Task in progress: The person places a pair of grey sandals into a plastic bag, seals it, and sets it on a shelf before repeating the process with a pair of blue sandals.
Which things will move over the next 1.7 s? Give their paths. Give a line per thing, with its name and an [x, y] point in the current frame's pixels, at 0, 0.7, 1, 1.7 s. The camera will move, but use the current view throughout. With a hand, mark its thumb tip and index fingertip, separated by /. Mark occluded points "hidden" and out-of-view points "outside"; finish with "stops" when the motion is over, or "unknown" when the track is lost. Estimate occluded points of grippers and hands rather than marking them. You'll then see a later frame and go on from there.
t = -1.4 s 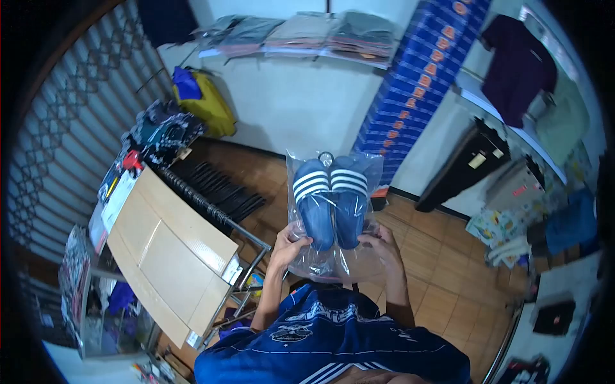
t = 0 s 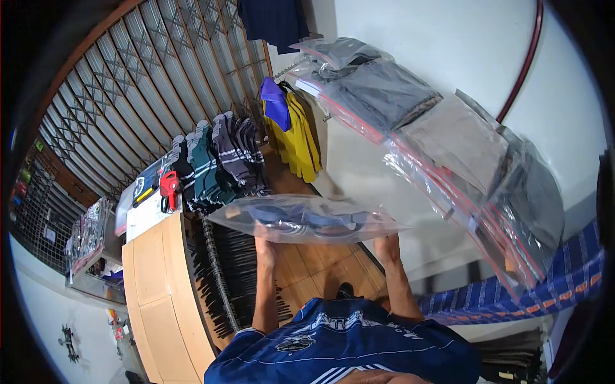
blue sandals in clear plastic bag: [307, 220] [315, 86] [320, 49] [334, 38]
left hand: [257, 227]/[266, 208] [265, 100]/[258, 86] [291, 48]/[285, 36] [316, 42]/[305, 26]
right hand: [367, 222]/[364, 212] [358, 93]/[353, 85] [344, 61]/[359, 57] [345, 42]/[362, 47]

